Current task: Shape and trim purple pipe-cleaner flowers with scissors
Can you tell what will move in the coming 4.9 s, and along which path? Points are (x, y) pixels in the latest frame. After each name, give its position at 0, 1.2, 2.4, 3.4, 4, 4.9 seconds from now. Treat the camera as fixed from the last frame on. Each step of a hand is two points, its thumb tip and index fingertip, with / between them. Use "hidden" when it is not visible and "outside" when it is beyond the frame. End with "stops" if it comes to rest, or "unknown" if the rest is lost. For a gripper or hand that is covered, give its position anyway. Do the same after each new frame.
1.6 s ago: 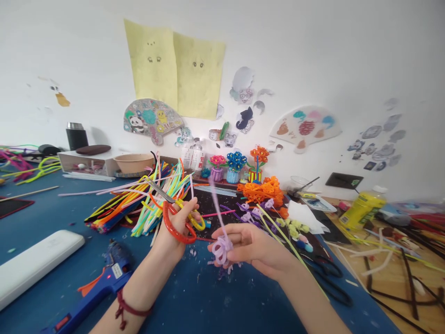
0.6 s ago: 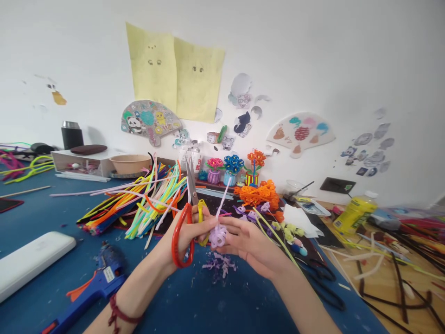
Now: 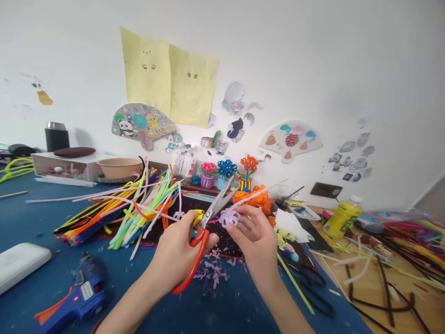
red and yellow handled scissors: (205, 221) (214, 229) stops
light purple pipe-cleaner flower: (229, 218) (235, 223) (236, 225) (235, 224) stops
left hand: (210, 235)/(201, 233) (216, 244)/(201, 245) (212, 243)/(204, 242) (212, 246)/(205, 238) (212, 241)/(204, 242) (211, 240)/(204, 240)

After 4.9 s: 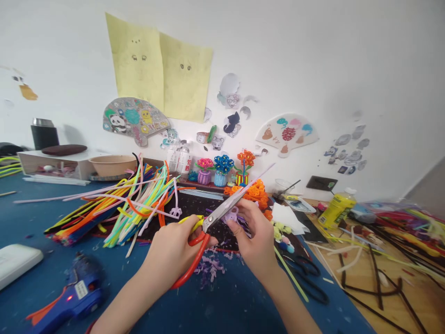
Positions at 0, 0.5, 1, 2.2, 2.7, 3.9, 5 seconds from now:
red and yellow handled scissors: (207, 224) (206, 224) (207, 224) (206, 222) (204, 219) (199, 214) (202, 219)
light purple pipe-cleaner flower: (231, 216) (231, 218) (227, 220) (221, 222) (217, 221) (215, 221) (211, 225)
right hand: (231, 221)/(231, 206) (232, 220)/(233, 203) (228, 223)/(226, 208) (222, 225)/(218, 213) (217, 229)/(210, 215) (215, 227)/(215, 210) (213, 231)/(205, 223)

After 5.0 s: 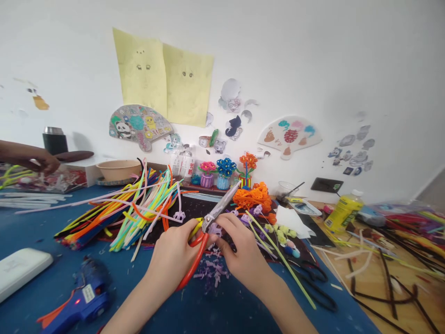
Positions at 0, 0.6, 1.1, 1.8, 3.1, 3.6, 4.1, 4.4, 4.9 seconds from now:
red and yellow handled scissors: (206, 223) (206, 222) (205, 224) (206, 225) (174, 219) (178, 259) (194, 207) (202, 199) (195, 199)
light purple pipe-cleaner flower: (215, 229) (212, 231) (213, 233) (217, 230) (248, 209) (252, 209) (235, 217) (227, 223) (225, 222)
left hand: (208, 234)/(198, 242) (207, 236)/(198, 240) (206, 232)/(194, 240) (207, 235)/(193, 246) (165, 233)/(187, 230) (194, 269)/(175, 295) (214, 214)/(209, 223) (229, 206)/(220, 202) (211, 205)/(210, 210)
right hand: (217, 235)/(209, 227) (215, 239)/(204, 233) (218, 240)/(206, 234) (223, 237)/(209, 228) (247, 211)/(248, 199) (251, 210)/(252, 198) (237, 218)/(236, 205) (229, 229)/(232, 214) (231, 229)/(234, 209)

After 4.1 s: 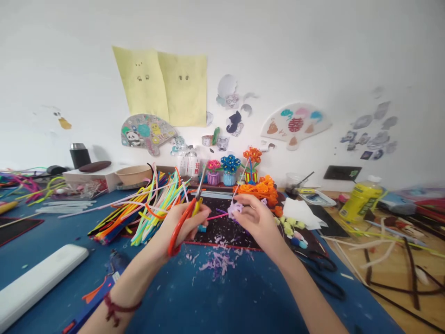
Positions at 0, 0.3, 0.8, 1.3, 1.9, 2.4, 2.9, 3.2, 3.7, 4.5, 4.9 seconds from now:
red and yellow handled scissors: (195, 203) (202, 196) (196, 196) (223, 214) (223, 215) (224, 214) (223, 214) (224, 215) (223, 213) (205, 200) (205, 207)
light purple pipe-cleaner flower: (235, 211) (227, 216) (224, 215) (239, 201) (241, 201) (240, 201) (240, 200) (239, 201) (243, 202) (236, 204) (222, 220)
left hand: (213, 209)/(210, 217) (227, 201)/(220, 197) (211, 200)/(211, 206) (228, 222)/(214, 220) (228, 222)/(213, 220) (228, 223)/(213, 224) (225, 225)/(213, 223) (226, 224)/(215, 222) (225, 224)/(214, 225) (212, 207)/(203, 208) (220, 217)/(213, 212)
right hand: (236, 212)/(236, 200) (228, 221)/(231, 208) (228, 222)/(232, 204) (246, 205)/(252, 191) (245, 205)/(253, 193) (242, 205)/(249, 193) (244, 204)/(249, 193) (241, 206)/(246, 196) (242, 205)/(249, 197) (239, 205)/(244, 196) (217, 228)/(223, 207)

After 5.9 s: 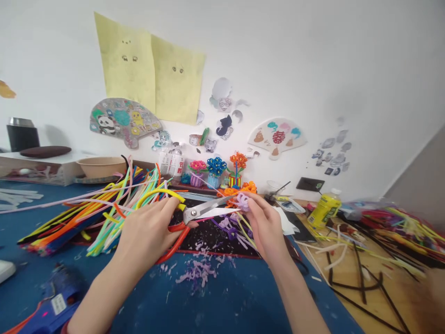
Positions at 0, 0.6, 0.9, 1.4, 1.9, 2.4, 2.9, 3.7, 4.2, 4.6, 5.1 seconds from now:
red and yellow handled scissors: (189, 215) (192, 220) (193, 220) (191, 219) (195, 219) (197, 221) (196, 221) (194, 219) (192, 217) (195, 222) (195, 224)
light purple pipe-cleaner flower: (242, 201) (243, 202) (244, 202) (249, 200) (248, 210) (248, 215) (249, 217) (248, 207) stops
left hand: (185, 220)/(177, 213) (189, 226)/(179, 223) (189, 226)/(179, 224) (186, 225)/(179, 225) (189, 225)/(181, 220) (186, 225)/(182, 222) (180, 223)/(182, 220) (184, 224)/(178, 227) (192, 225)/(181, 222) (193, 231)/(180, 228) (191, 231)/(182, 231)
right hand: (249, 200)/(242, 195) (249, 202)/(241, 197) (250, 202)/(241, 196) (256, 198)/(247, 192) (253, 197)/(241, 206) (250, 199)/(240, 216) (248, 200)/(248, 234) (246, 207)/(238, 201) (251, 206)/(240, 195) (248, 211)/(242, 195) (248, 212)/(242, 197)

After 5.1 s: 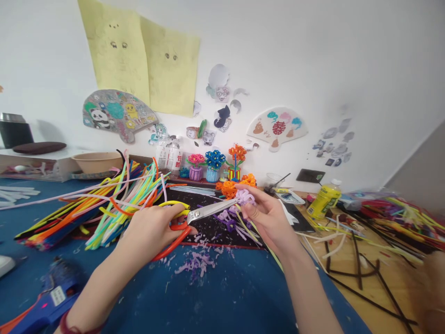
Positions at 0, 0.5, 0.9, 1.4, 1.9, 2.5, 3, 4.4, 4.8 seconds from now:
red and yellow handled scissors: (192, 216) (193, 218) (189, 211) (189, 207) (179, 201) (178, 202) hidden (195, 214) (195, 215)
light purple pipe-cleaner flower: (244, 198) (242, 197) (247, 192) (232, 201) (239, 203) (234, 198) (242, 192) (243, 199) (245, 200)
left hand: (187, 224)/(178, 223) (187, 226)/(179, 224) (188, 220)/(174, 224) (209, 219)/(194, 225) (203, 214)/(192, 219) (197, 215)/(192, 224) unknown
right hand: (244, 204)/(238, 188) (243, 203)/(237, 192) (250, 192)/(243, 193) (234, 197)/(229, 204) (233, 207)/(230, 190) (229, 209)/(231, 187) (238, 198)/(241, 187) (245, 195)/(234, 194) (248, 196)/(235, 195)

